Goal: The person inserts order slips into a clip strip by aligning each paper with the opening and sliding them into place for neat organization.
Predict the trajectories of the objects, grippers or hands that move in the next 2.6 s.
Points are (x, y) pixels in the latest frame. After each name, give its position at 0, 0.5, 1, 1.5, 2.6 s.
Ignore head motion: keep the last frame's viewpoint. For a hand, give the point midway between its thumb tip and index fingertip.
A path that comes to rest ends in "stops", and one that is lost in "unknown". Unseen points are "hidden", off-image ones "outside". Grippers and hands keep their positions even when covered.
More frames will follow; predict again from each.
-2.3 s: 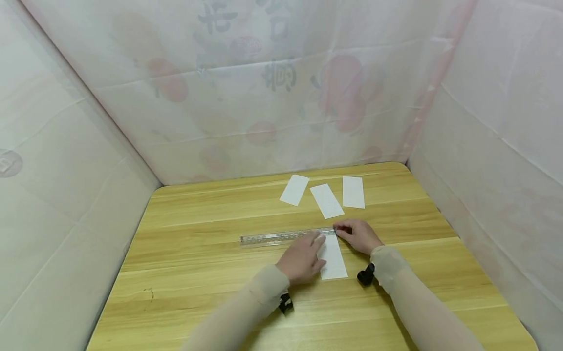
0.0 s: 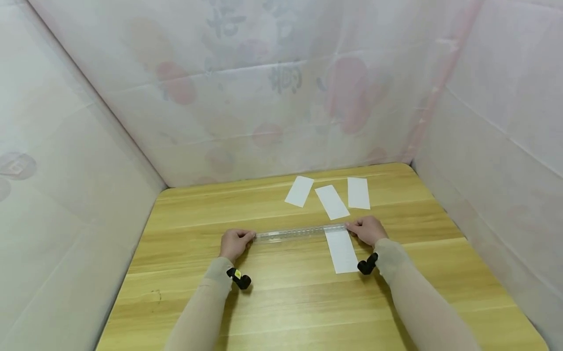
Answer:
right hand: (359, 231) (360, 231) (360, 225) (360, 225) (377, 193)

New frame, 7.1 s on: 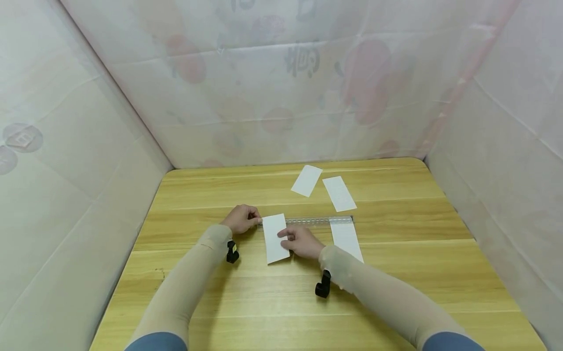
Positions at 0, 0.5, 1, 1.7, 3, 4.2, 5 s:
right hand: (286, 242) (284, 255) (282, 254) (280, 252) (290, 250) (286, 260) (288, 254)

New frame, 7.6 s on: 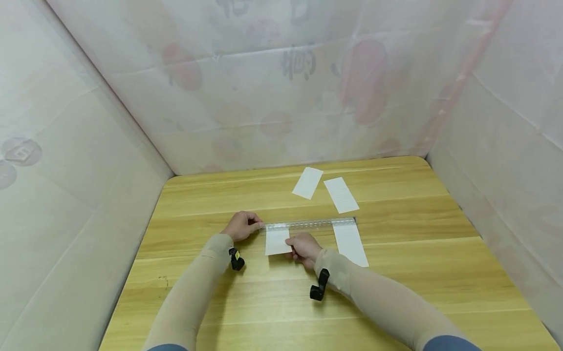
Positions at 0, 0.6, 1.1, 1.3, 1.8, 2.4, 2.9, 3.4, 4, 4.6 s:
white paper slip: (278, 241) (280, 240) (283, 239) (283, 239) (285, 240) (285, 241) (287, 241) (290, 240) (293, 239) (295, 238)
right hand: (294, 245) (296, 245) (297, 245) (298, 245) (301, 245) (299, 246) (300, 246) (303, 245) (306, 245) (310, 244)

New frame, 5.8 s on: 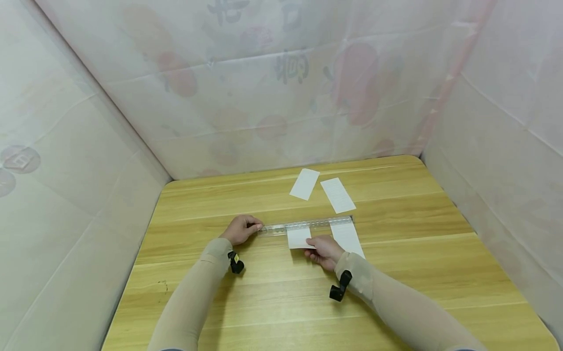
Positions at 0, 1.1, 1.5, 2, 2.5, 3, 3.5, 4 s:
white paper slip: (299, 237) (302, 237) (303, 237) (305, 236) (306, 235) (309, 234) stops
right hand: (313, 244) (319, 242) (317, 243) (319, 242) (320, 243) (323, 242) stops

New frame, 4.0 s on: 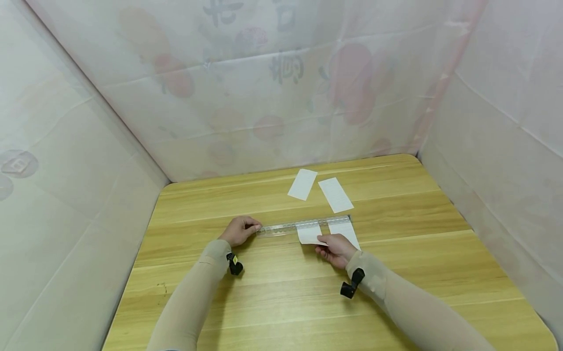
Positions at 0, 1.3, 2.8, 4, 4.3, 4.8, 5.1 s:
white paper slip: (310, 234) (313, 232) (316, 230) (320, 242) stops
right hand: (324, 240) (327, 240) (330, 238) (345, 246) (345, 247) (324, 266) (323, 272)

